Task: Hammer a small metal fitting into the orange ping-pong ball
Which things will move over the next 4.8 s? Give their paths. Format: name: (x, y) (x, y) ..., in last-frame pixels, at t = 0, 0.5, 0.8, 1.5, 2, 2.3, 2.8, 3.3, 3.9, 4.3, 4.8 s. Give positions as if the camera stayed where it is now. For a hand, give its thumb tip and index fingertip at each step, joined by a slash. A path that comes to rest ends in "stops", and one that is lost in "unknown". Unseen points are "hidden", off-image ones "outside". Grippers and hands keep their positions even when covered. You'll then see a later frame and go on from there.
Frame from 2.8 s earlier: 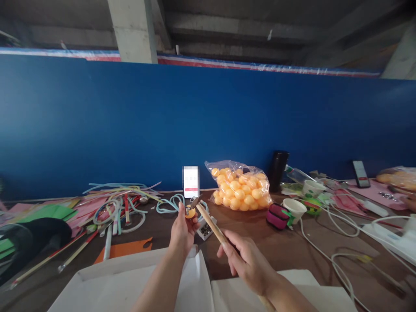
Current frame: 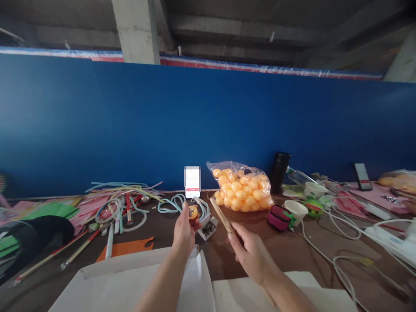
wooden-handled hammer: (233, 234) (240, 239) (241, 238) (266, 237) (268, 247) stops
orange ping-pong ball: (192, 212) (193, 213) (193, 213) (193, 213) (193, 212) (194, 212) (196, 214) (196, 214) (199, 215) stops
left hand: (187, 203)/(196, 207) (187, 203)/(196, 208) (187, 203)/(196, 207) (187, 203)/(197, 207) (188, 204)/(197, 208) (190, 205)/(198, 207) (190, 205)/(199, 207) (190, 205)/(200, 208) (194, 206)/(203, 209) (199, 206)/(207, 210) (198, 207)/(206, 210)
right hand: (230, 233)/(225, 228) (240, 242)/(238, 236) (246, 246)/(242, 238) (271, 242)/(264, 237) (240, 224)/(236, 224) (212, 228)/(209, 229) (206, 225)/(205, 227) (208, 229)/(207, 223) (213, 216)/(212, 221) (209, 219)/(209, 225) (209, 221)/(205, 223)

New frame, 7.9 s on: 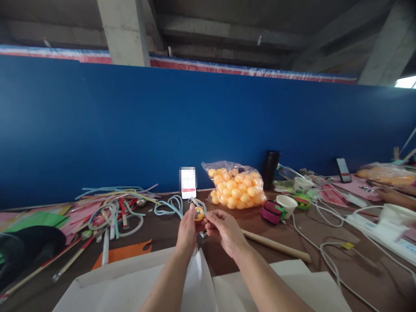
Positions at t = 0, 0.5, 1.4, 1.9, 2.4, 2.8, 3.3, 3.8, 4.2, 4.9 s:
left hand: (193, 205)/(204, 208) (196, 206)/(204, 211) (199, 206)/(205, 214) (199, 206)/(203, 217) (199, 206)/(205, 215) (201, 206)/(204, 216) (201, 206)/(205, 216) (201, 206)/(205, 215) (202, 207)/(206, 216) (197, 208)/(203, 213)
right hand: (208, 212)/(207, 217) (205, 215)/(204, 216) (206, 216)/(207, 218) (206, 216)/(207, 216) (206, 216)/(207, 217) (206, 216)/(207, 218) (206, 216)/(207, 218) (204, 216)/(206, 221) (204, 215)/(208, 221) (239, 236)/(237, 230)

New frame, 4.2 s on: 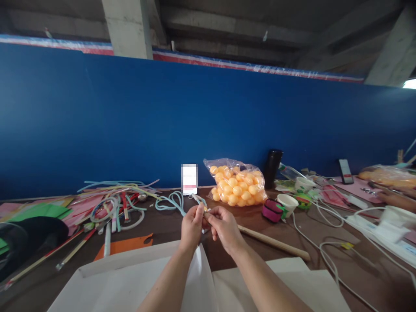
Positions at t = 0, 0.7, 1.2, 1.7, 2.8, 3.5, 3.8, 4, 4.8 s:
wooden-handled hammer: (264, 238) (263, 236) (260, 231) (246, 223) (242, 224) stops
left hand: (204, 204)/(207, 212) (199, 204)/(204, 210) (195, 203)/(201, 206) (195, 202)/(201, 206) (199, 202)/(205, 203) (198, 201)/(203, 199) (199, 202)/(200, 196) (198, 202)/(201, 197) (199, 202)/(203, 201)
right hand: (205, 211)/(209, 217) (239, 233)/(237, 227) (246, 231)/(239, 225) (231, 223)/(222, 215) (229, 223)/(221, 215) (232, 222)/(224, 213) (229, 224)/(222, 215) (230, 223)/(223, 213) (231, 222)/(226, 211)

